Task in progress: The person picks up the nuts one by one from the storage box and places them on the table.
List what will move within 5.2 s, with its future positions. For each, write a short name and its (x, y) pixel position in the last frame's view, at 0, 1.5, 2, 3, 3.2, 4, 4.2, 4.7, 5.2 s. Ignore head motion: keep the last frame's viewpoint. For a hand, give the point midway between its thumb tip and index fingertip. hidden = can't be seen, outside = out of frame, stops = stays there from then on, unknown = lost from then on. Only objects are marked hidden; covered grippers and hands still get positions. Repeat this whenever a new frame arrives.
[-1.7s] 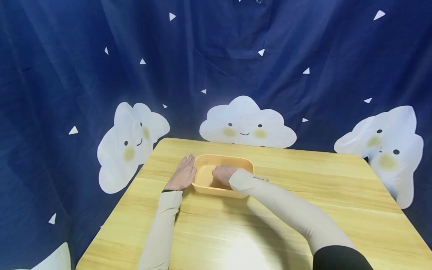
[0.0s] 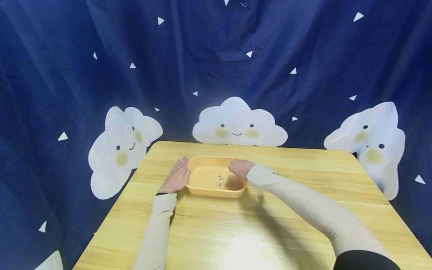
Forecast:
right hand: (240, 175) (261, 170) (268, 173) (270, 180) (269, 179) (266, 179) stops

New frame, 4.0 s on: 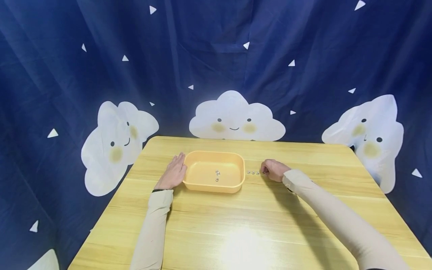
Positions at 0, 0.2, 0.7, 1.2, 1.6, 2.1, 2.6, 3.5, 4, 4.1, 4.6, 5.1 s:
right hand: (264, 175) (263, 174) (262, 174) (261, 174) (261, 174) (261, 174) (262, 174) (262, 174) (262, 175) (262, 175) (261, 172) (267, 159)

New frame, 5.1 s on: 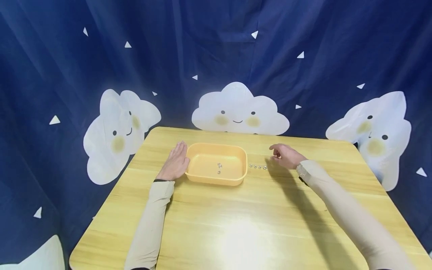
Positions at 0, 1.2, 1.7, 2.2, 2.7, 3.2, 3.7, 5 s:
right hand: (270, 154) (229, 154) (220, 164) (217, 169) (216, 174) (220, 177) (220, 177) (218, 170)

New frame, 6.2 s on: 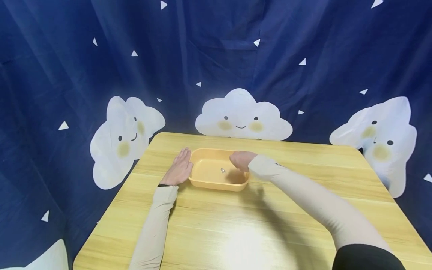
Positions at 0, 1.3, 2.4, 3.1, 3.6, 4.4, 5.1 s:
right hand: (241, 168) (265, 162) (279, 171) (275, 171) (276, 173) (277, 176) (279, 175)

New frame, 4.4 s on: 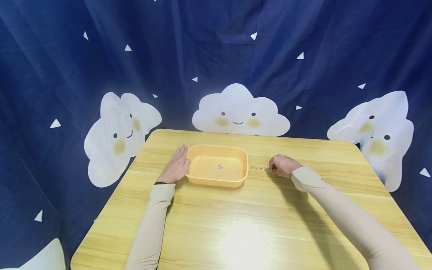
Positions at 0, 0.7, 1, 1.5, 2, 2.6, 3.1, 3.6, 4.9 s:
right hand: (275, 172) (276, 171) (271, 171) (269, 170) (268, 170) (269, 171) (270, 171) (270, 171) (245, 155)

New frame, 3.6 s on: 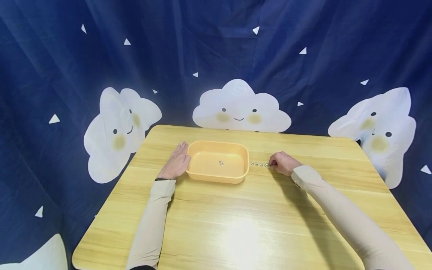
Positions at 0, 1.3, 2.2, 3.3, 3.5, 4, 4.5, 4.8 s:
right hand: (271, 168) (246, 151) (215, 164) (209, 165) (208, 167) (206, 168) unknown

